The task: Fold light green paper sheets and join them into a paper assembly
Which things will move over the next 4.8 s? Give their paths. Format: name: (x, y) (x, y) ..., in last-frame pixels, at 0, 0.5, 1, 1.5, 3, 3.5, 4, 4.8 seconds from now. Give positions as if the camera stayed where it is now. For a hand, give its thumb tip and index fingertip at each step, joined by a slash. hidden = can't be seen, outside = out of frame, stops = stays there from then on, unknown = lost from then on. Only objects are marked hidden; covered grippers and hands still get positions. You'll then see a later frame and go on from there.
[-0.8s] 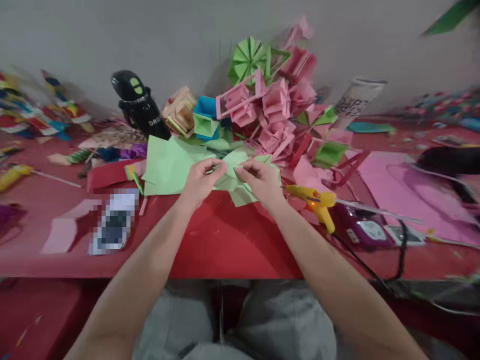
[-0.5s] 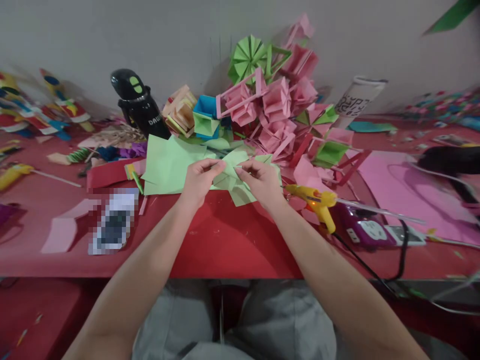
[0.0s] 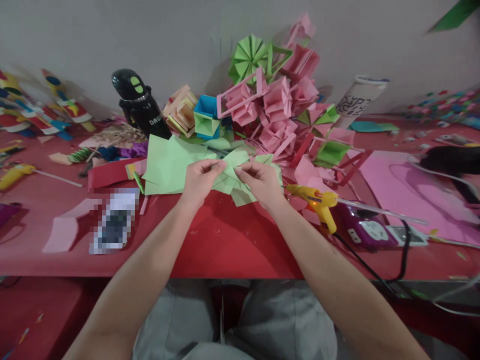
small folded light green paper: (229, 173) (228, 172) (229, 170) (229, 174) (228, 176) (231, 173) (233, 172) (227, 183)
left hand: (227, 163)/(225, 164) (220, 156)/(222, 156) (225, 162)/(222, 168) (228, 165)/(223, 172) (231, 178)/(225, 176) (232, 178)/(227, 166) (227, 175)/(229, 166) (228, 187)/(224, 186)
right hand: (234, 169)/(237, 174) (236, 169)/(238, 174) (236, 167)/(239, 173) (228, 174)/(246, 185) (236, 168)/(239, 175) (238, 169)/(239, 164) (243, 167)/(237, 162) (231, 182)/(232, 182)

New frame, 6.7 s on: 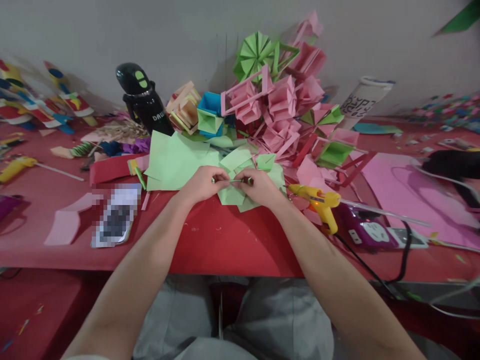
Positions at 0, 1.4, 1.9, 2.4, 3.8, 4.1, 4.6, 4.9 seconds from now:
small folded light green paper: (232, 182) (229, 181) (233, 174) (231, 168) (233, 173) (235, 173) (239, 169) (240, 167)
left hand: (230, 184)/(229, 185) (230, 178)/(225, 185) (234, 176)/(231, 179) (226, 167)/(225, 172) (232, 172)/(224, 181) (234, 171)/(229, 175) (234, 169)/(239, 170) (236, 170)/(243, 169)
right hand: (234, 183)/(233, 185) (239, 187)/(237, 190) (239, 176)/(238, 183) (238, 173)/(241, 159) (235, 173)/(248, 181) (238, 172)/(247, 181) (241, 170)/(248, 180) (244, 167)/(248, 177)

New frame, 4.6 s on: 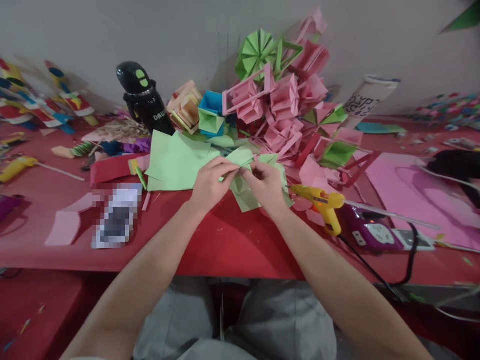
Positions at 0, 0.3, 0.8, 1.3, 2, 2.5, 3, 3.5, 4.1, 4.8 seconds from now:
small folded light green paper: (241, 169) (242, 168) (236, 173) (237, 173) (236, 172) (235, 173) (234, 168) (231, 180) (227, 189) (226, 190)
left hand: (236, 170)/(241, 170) (238, 170)/(245, 170) (234, 175)/(235, 170) (240, 175)/(235, 174) (238, 176)/(234, 172) (235, 177)/(232, 173) (233, 174)/(227, 154) (222, 181)/(228, 184) (225, 193)/(226, 197) (218, 194)/(219, 195)
right hand: (243, 170)/(250, 180) (246, 168)/(250, 177) (241, 169)/(246, 178) (240, 170)/(246, 180) (238, 169)/(239, 174) (238, 167)/(239, 174) (237, 173)/(245, 174) (238, 183)/(232, 180) (232, 193)/(228, 196) (240, 189)/(231, 191)

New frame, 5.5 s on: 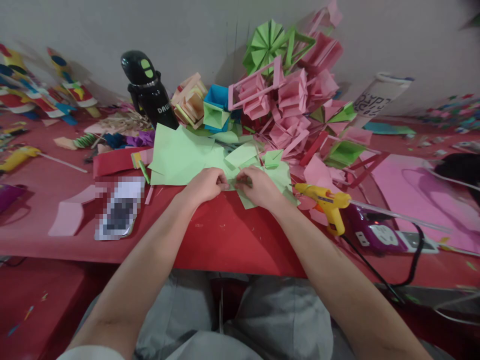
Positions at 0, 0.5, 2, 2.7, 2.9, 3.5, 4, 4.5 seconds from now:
small folded light green paper: (232, 185) (237, 178) (239, 172) (242, 160) (244, 158) (243, 165) stops
left hand: (227, 186)/(224, 188) (233, 192)/(228, 188) (233, 171)/(227, 180) (237, 174)/(230, 179) (241, 173)/(232, 177) (238, 168)/(245, 156) (239, 165)/(240, 164) (238, 166)/(242, 165)
right hand: (237, 185)/(238, 184) (247, 175)/(245, 176) (244, 170)/(255, 183) (249, 167)/(249, 170) (250, 166)/(255, 166) (244, 165)/(253, 177) (243, 168)/(244, 167) (245, 168)/(246, 169)

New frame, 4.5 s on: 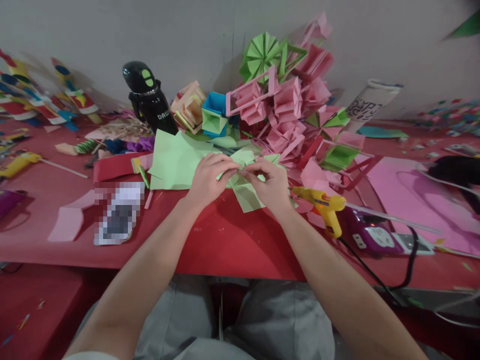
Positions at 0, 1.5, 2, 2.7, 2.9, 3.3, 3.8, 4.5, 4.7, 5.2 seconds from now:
small folded light green paper: (240, 169) (237, 172) (239, 171) (237, 174) (235, 175) (237, 166) (241, 157) (239, 167) stops
left hand: (236, 170)/(240, 170) (234, 170)/(234, 172) (233, 168)/(232, 168) (237, 174)/(232, 166) (237, 177)/(233, 175) (229, 163)/(232, 164) (237, 171)/(232, 166) (233, 168)/(238, 152) (233, 169)/(241, 153) (234, 171)/(241, 156)
right hand: (243, 172)/(244, 173) (245, 170)/(243, 173) (249, 166)/(245, 167) (241, 172)/(239, 175) (240, 172)/(239, 178) (246, 165)/(250, 164) (241, 168)/(245, 177) (244, 169)/(249, 164) (243, 169)/(247, 165) (242, 171)/(246, 167)

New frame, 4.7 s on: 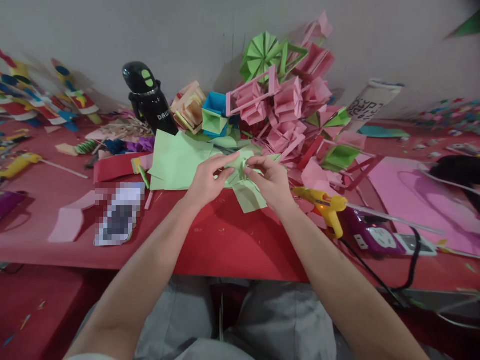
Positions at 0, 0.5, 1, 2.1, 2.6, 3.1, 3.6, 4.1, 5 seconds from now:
small folded light green paper: (240, 167) (241, 169) (239, 170) (243, 165) (241, 167) (237, 171) (239, 170) (239, 172) (232, 178)
left hand: (234, 170)/(241, 153) (235, 171)/(242, 157) (233, 169)/(239, 157) (236, 170)/(240, 169) (235, 170)/(238, 170) (232, 166)/(232, 170) (234, 169)/(233, 171) (237, 173)/(235, 171) (233, 168)/(230, 173)
right hand: (244, 170)/(248, 165) (242, 171)/(247, 167) (242, 170)/(247, 174) (243, 173)/(245, 178) (244, 173)/(242, 175) (243, 172)/(243, 175) (245, 171)/(245, 172) (242, 172)/(246, 165) (232, 181)/(238, 184)

